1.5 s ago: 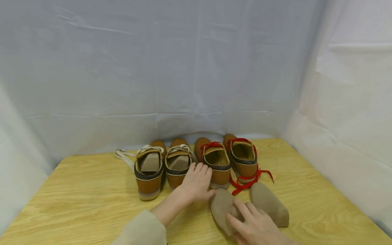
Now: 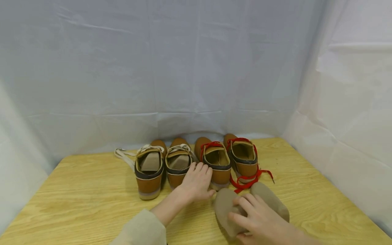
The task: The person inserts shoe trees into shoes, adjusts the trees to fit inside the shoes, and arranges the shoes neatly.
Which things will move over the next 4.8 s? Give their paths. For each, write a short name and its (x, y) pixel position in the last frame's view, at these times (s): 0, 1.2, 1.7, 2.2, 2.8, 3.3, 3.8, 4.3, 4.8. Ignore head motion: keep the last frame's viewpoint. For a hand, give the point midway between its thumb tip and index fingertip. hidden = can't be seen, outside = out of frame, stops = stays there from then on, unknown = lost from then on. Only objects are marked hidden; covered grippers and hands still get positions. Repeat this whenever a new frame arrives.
beige cardboard shoe tree: (230, 212) (235, 169) (232, 165) (227, 166) (222, 162) (221, 160) (220, 160) stops
right hand: (227, 222) (235, 182) (232, 171) (228, 169) (222, 166) (219, 163) (216, 162) stops

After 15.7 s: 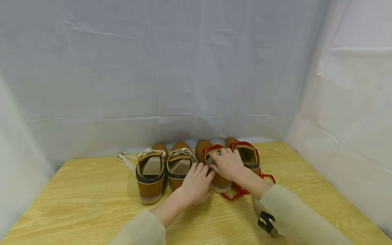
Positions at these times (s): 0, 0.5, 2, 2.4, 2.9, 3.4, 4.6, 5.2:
left hand: (208, 179) (207, 179) (208, 179) (208, 178) (208, 180) (211, 180) (230, 178) (238, 173)
right hand: (206, 160) (207, 158) (205, 160) (206, 160) (211, 158) (220, 160) (251, 169) (258, 184)

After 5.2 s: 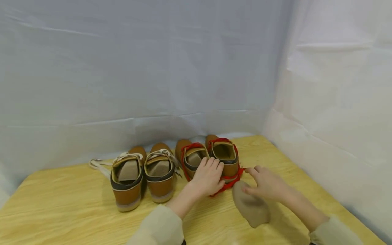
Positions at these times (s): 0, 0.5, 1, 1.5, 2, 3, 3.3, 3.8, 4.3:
beige cardboard shoe tree: (251, 204) (251, 204) (249, 204) (249, 203) (250, 203) (250, 202) (252, 198) (255, 178) (245, 163)
right hand: (237, 179) (237, 197) (240, 203) (241, 204) (245, 203) (248, 201) (252, 196) (256, 178) (246, 165)

